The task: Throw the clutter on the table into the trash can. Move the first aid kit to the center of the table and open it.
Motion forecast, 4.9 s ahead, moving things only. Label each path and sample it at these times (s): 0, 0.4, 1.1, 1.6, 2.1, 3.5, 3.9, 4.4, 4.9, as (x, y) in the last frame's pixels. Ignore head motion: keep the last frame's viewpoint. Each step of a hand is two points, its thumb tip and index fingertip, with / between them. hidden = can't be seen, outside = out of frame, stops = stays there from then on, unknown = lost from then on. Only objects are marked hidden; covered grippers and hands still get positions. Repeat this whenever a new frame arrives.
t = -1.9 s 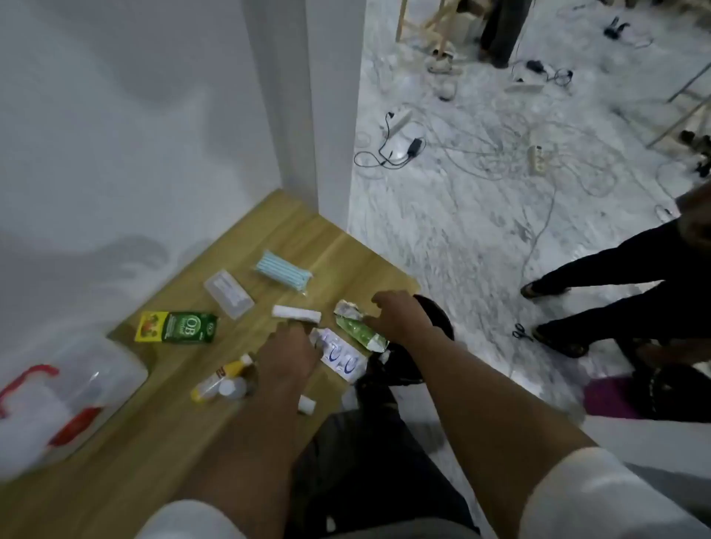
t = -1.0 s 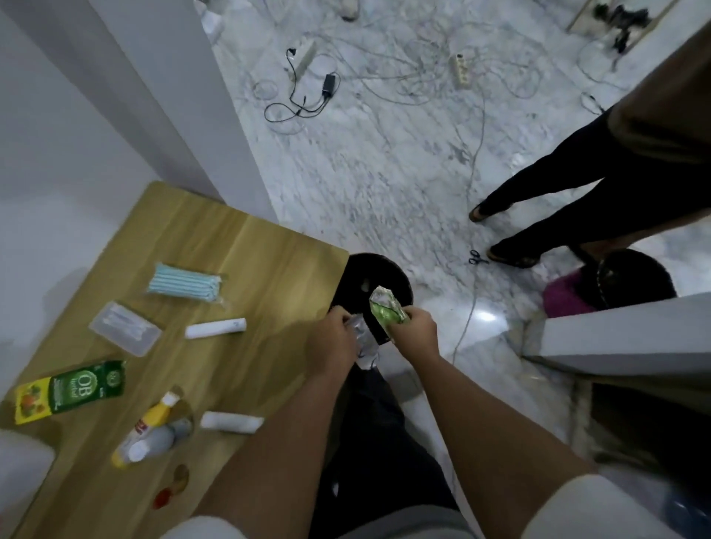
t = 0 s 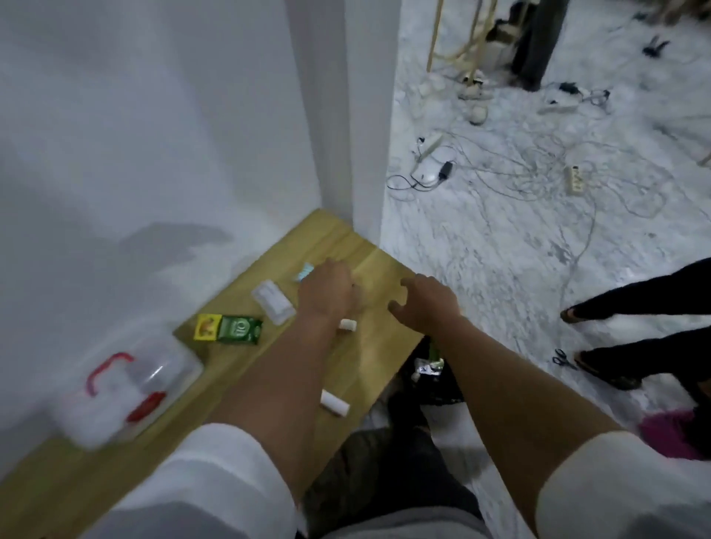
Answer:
white first aid kit with clear lid: (124, 387) (124, 387) (138, 392) (158, 445) (161, 450) (155, 459) (167, 453) (171, 442) (165, 455)
left hand: (354, 283)/(346, 278) (110, 348)/(93, 345) (100, 415)/(50, 412) (124, 473)/(65, 467) (128, 480)/(68, 474) (129, 474)/(66, 473) (143, 465)/(106, 458) (155, 451)/(115, 447) (130, 461)/(106, 450)
right hand: (387, 302)/(403, 283) (179, 324)/(197, 283) (141, 394)/(137, 350) (171, 458)/(160, 404) (185, 466)/(169, 418) (178, 476)/(162, 446) (174, 491)/(194, 458) (168, 472)/(182, 457) (162, 462)/(170, 457)

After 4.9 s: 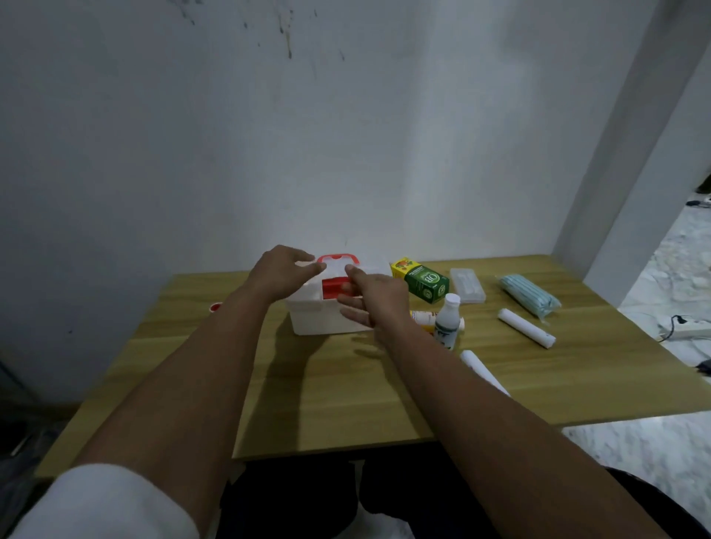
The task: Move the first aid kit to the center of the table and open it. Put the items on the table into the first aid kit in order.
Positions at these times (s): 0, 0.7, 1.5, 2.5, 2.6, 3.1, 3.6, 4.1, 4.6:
white first aid kit with clear lid: (336, 296) (339, 292) (339, 292) (331, 314) (330, 317) (331, 318) (343, 314) stops
green and yellow medicine box: (420, 279) (420, 279) (420, 279) (420, 279) (420, 279) (420, 279) (416, 278) (418, 268) (397, 259)
left hand: (327, 264)/(313, 258) (307, 267)/(298, 284) (278, 230)/(284, 235) (296, 251)/(272, 232) (306, 258)/(277, 238) (287, 283)/(281, 265) (294, 283)/(294, 273) (329, 325)/(309, 275) (328, 324)/(315, 280)
right hand: (348, 272)/(348, 283) (366, 261)/(389, 260) (385, 218)/(389, 207) (379, 225)/(392, 218) (372, 238)/(391, 224) (376, 253)/(383, 247) (424, 295)/(433, 270) (434, 277)/(441, 261) (424, 259)/(417, 243)

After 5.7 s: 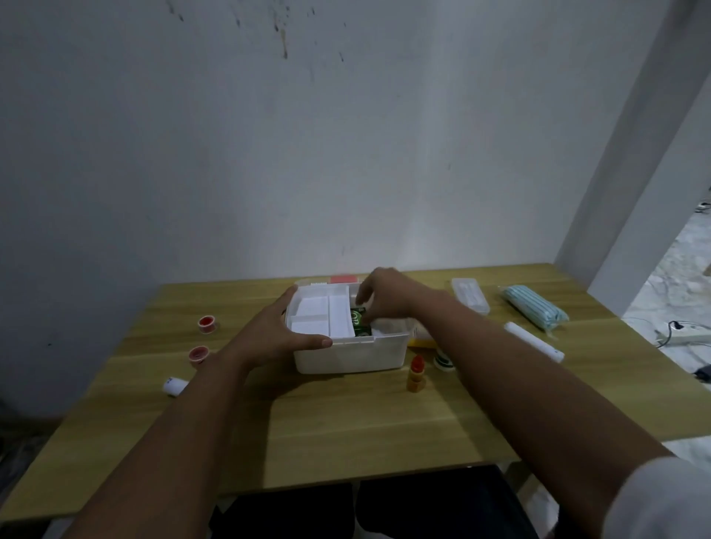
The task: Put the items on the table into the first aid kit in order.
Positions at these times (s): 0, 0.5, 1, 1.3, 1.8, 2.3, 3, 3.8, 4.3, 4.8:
small clear plastic case: (470, 296) (465, 292) (422, 262) (387, 299) (364, 307) (357, 312) (358, 316) (358, 316) hidden hidden
pack of blue face masks: (533, 307) (533, 307) (533, 307) (533, 307) (533, 307) (533, 307) (490, 278) (444, 248) (398, 322) (365, 316)
right hand: (364, 321)/(359, 304) (460, 305)/(478, 296) (439, 280)/(450, 265) (414, 300)/(404, 277) (370, 325)/(365, 290) (357, 327)/(352, 296) (487, 277)/(489, 268) (450, 262)/(451, 250) (409, 318)/(397, 294) (368, 333)/(371, 324)

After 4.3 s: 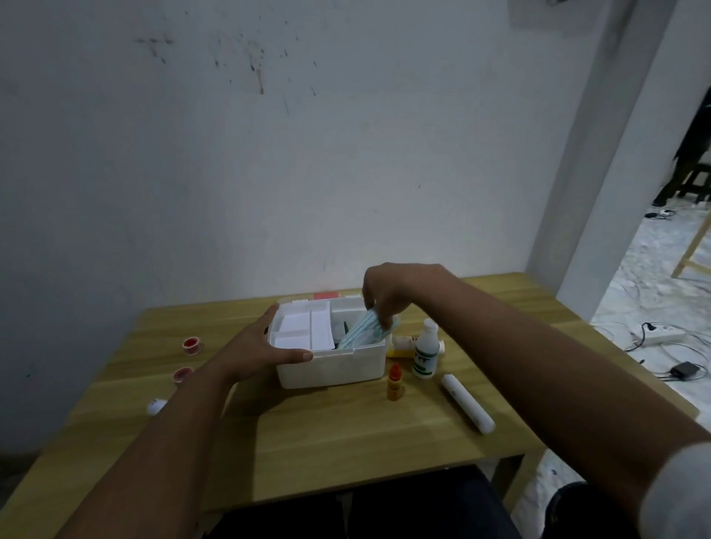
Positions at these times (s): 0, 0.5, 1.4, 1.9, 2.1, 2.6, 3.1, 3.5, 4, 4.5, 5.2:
pack of blue face masks: (364, 330) (337, 328) hidden hidden hidden hidden hidden hidden hidden hidden hidden
white bottle with green label: (425, 349) (425, 349) (432, 359) (381, 285) (361, 311) stops
yellow bottle with white cap: (404, 347) (404, 347) (404, 347) (404, 347) (404, 347) (404, 347) (407, 346) (412, 301) (376, 318) (371, 330) (374, 331)
left hand: (309, 356)/(283, 304) (308, 356)/(286, 304) (309, 359)/(285, 305) (309, 356)/(294, 306) (307, 358)/(292, 307) (316, 356)/(295, 300) (317, 355)/(300, 306) stops
right hand: (385, 329)/(374, 307) (348, 345)/(351, 337) (429, 344)/(431, 330) (384, 267)/(387, 257) (367, 296)/(366, 284) (361, 292)/(362, 284) (421, 361)/(410, 337) (427, 307)/(425, 289) (381, 306)/(379, 294) (364, 330)/(362, 304) (402, 383)/(404, 375)

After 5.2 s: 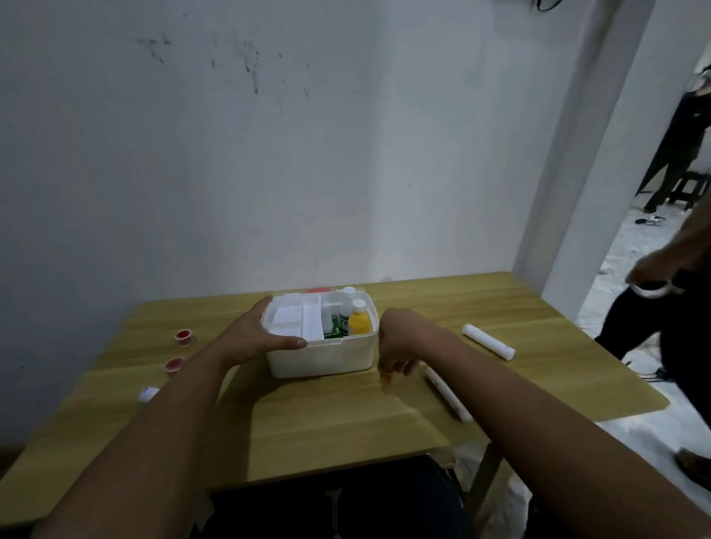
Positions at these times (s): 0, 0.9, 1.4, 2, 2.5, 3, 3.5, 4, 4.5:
small orange bottle with red cap: (387, 374) (357, 346) (343, 332) stops
white bandage roll: (448, 395) (451, 396) (453, 396) (467, 349) (389, 294) (363, 297) (358, 313) (342, 326) (342, 326)
white bandage roll: (489, 341) (489, 341) (478, 335) (469, 331) (399, 291) (372, 292) (372, 314) hidden hidden
right hand: (386, 372)/(389, 364) (340, 327)/(337, 319) (431, 380)/(454, 363) (455, 340)/(473, 346) (380, 294)/(401, 259) (359, 291)/(370, 264) (348, 321)/(361, 295) (348, 318)/(342, 301) (342, 326)/(351, 327)

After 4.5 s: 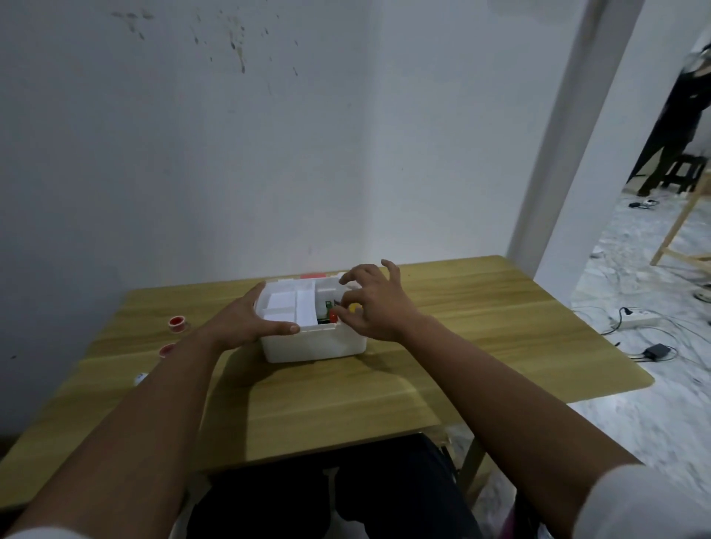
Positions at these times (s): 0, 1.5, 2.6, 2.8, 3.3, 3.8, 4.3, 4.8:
white bandage roll: (140, 379) (140, 379) (140, 379) (146, 380) (158, 384) (167, 386) (232, 298) (303, 307)
red and white tape roll: (178, 323) (179, 322) (273, 305) (276, 310) (268, 316) stops
wider red tape roll: (168, 350) (180, 329) (282, 317) stops
left hand: (297, 330)/(282, 287) (198, 338)/(185, 315) (288, 307)/(282, 300) (278, 306)/(281, 304) (268, 309)/(269, 307) (190, 362)/(150, 364) (241, 284)/(224, 279) (306, 274)/(289, 286)
right hand: (335, 310)/(345, 311) (344, 337)/(357, 275) (342, 324)/(352, 277) (343, 324)/(352, 277) (341, 324)/(355, 277) (338, 324)/(356, 276) (339, 324)/(357, 277) (342, 315)/(357, 275)

